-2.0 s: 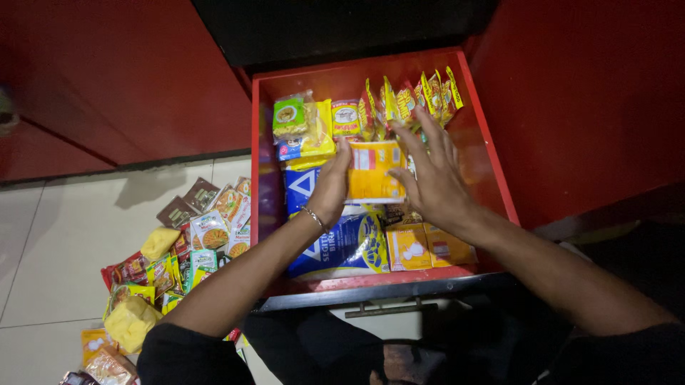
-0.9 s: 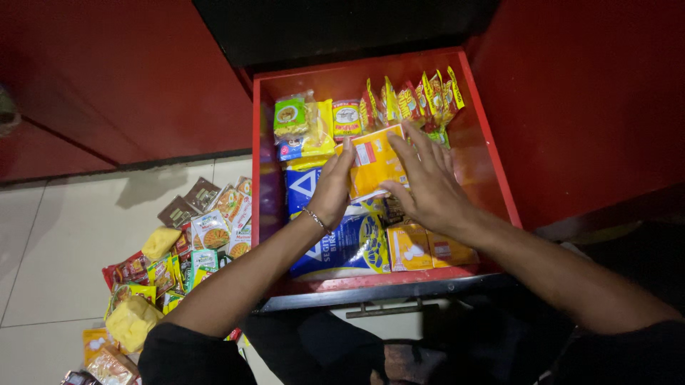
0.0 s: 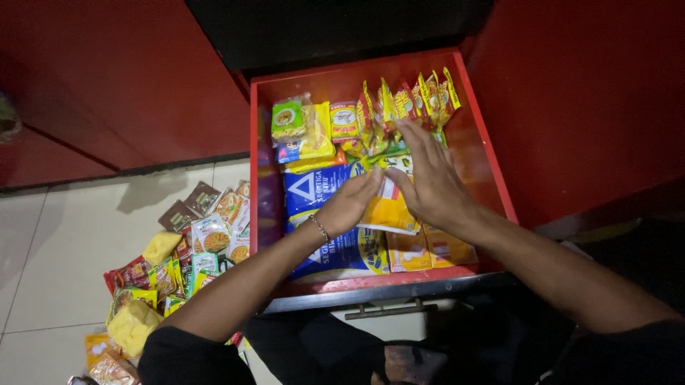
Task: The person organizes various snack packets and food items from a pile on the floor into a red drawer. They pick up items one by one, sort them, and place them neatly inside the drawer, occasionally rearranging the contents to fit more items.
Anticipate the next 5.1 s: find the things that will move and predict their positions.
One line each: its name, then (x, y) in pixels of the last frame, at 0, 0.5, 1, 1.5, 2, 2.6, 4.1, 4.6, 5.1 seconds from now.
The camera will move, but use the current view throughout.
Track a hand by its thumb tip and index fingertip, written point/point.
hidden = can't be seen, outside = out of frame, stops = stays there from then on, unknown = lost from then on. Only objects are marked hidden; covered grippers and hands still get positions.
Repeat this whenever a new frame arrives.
orange sachet: (390, 203) (369, 162) (385, 186) (386, 183) (389, 169) (406, 236) (410, 252) stops
left hand: (377, 173)/(394, 187) (326, 139)/(359, 143) (359, 159)/(396, 159) (377, 168)/(387, 158) (381, 174)/(385, 170) (398, 224)/(397, 220) (388, 264)/(395, 242) (409, 277)/(422, 233) (417, 255)/(411, 224)
right hand: (391, 173)/(401, 124) (391, 170)/(399, 123) (377, 209)/(388, 133) (390, 168)/(401, 121) (411, 157)/(414, 132) (420, 151)/(418, 122) (416, 193)/(416, 169) stops

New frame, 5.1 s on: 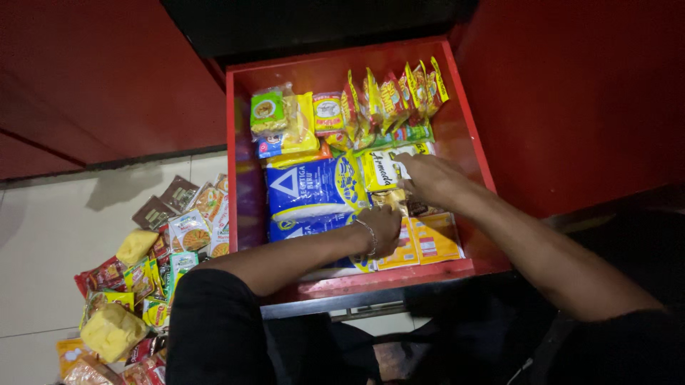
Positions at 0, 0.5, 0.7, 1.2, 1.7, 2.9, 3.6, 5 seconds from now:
orange sachet: (398, 244) (400, 244) (404, 245) (405, 245) (406, 243) (405, 250) hidden (351, 285)
left hand: (404, 248)/(397, 217) (401, 256)/(398, 216) (396, 259)/(400, 221) (398, 267)/(403, 217) (393, 263)/(406, 214) (400, 263)/(411, 236) (378, 244)/(384, 208) (152, 272)/(104, 245)
right hand: (399, 186)/(399, 160) (402, 188)/(402, 166) (401, 188)/(403, 164) (401, 190)/(404, 163) (402, 190)/(403, 164) (367, 207)/(362, 197) (306, 232)/(289, 202) (225, 264)/(196, 229)

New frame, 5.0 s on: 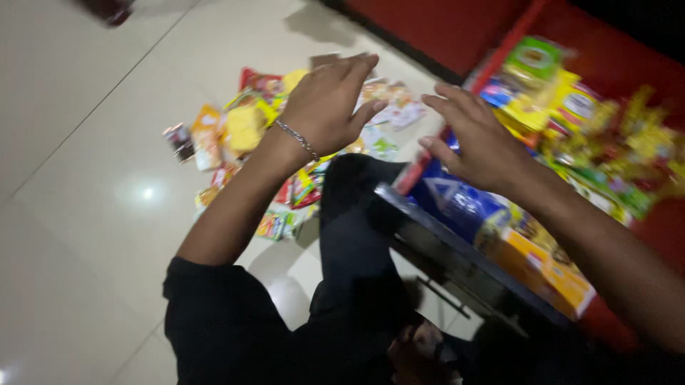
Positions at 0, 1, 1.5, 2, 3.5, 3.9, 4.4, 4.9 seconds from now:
large yellow food bag: (244, 126) (264, 110) (296, 112) stops
small green sachet: hidden hidden hidden hidden hidden (327, 92) (381, 112) (381, 112)
bunch of orange sachets: hidden (234, 122) (234, 122) (254, 113) (258, 97) (262, 99) (269, 78) (413, 46)
left hand: (383, 105)/(375, 52) (277, 116)/(234, 96) (283, 112)/(271, 89) (269, 119)/(255, 116) (268, 113)/(262, 103) (276, 114)/(268, 105) (287, 86)/(277, 76) (412, 48)/(401, 14)
right hand: (426, 146)/(429, 97) (317, 143)/(314, 119) (314, 140)/(312, 121) (322, 141)/(312, 126) (313, 98)/(299, 73) (346, 89)/(344, 87) (310, 43)/(296, 52) (437, 39)/(436, 18)

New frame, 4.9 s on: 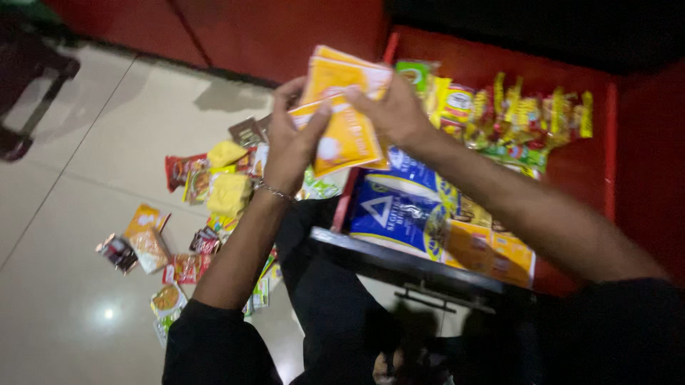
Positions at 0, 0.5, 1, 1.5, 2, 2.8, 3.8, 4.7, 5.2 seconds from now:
bunch of orange sachets: (342, 110) (539, 151) (533, 157) (608, 132) stops
orange sachet: hidden hidden hidden (508, 118) (506, 98) (526, 110) (513, 127) (516, 231) (515, 247)
left hand: (328, 107)/(307, 81) (493, 128)/(480, 130) (477, 177)/(469, 173) (490, 129)/(492, 128) (454, 92)/(480, 107) (476, 108)/(492, 118) (461, 108)/(496, 114) (449, 178)/(448, 173) (447, 208)/(444, 202)
right hand: (346, 94)/(338, 78) (498, 143)/(495, 141) (506, 154)/(509, 142) (520, 111)/(509, 111) (438, 179)/(464, 122) (520, 120)/(519, 103) (454, 173)/(479, 119) (515, 232)/(518, 231) (507, 238)/(509, 229)

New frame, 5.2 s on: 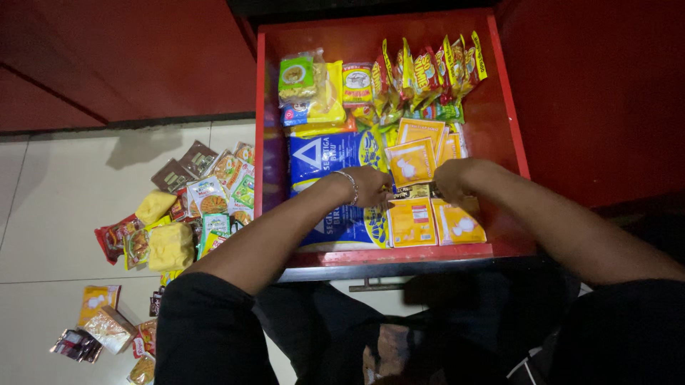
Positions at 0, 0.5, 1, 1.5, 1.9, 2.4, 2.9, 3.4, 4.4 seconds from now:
orange sachet: (411, 163) (413, 164) (409, 170) (396, 162) (373, 109) (375, 105) (397, 145) (392, 157) (382, 134)
left hand: (389, 199)/(387, 192) (385, 196)/(383, 186) (389, 175)/(385, 156) (401, 144)/(405, 157) (339, 90)/(374, 92) (342, 81)/(378, 83) (349, 100)/(343, 92) (382, 144)/(381, 140) (363, 107)/(388, 115)
right hand: (457, 207)/(458, 197) (428, 162)/(443, 148) (418, 148)/(422, 147) (396, 131)/(392, 120) (358, 174)/(363, 114) (370, 169)/(365, 118) (404, 143)/(402, 126) (398, 149)/(406, 135) (371, 175)/(372, 121)

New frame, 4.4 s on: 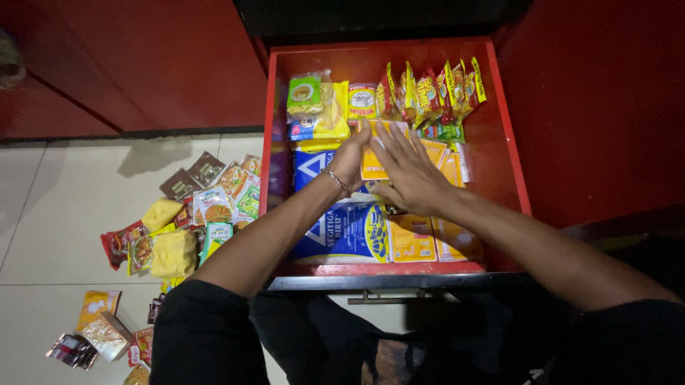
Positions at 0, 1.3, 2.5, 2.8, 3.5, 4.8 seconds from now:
orange sachet: (383, 150) (386, 168) (383, 156) (380, 156) (413, 225) (418, 239)
orange sachet: hidden hidden hidden hidden (419, 160) (404, 155)
left hand: (366, 123)/(390, 131) (379, 124)/(406, 131) (382, 136)/(386, 137) (376, 130)/(377, 130) (386, 138)/(381, 152) (391, 163)/(382, 132)
right hand: (372, 189)/(374, 138) (377, 180)/(387, 127) (388, 155)/(393, 133) (392, 149)/(397, 145) (428, 210)/(429, 206) (414, 149)/(418, 143)

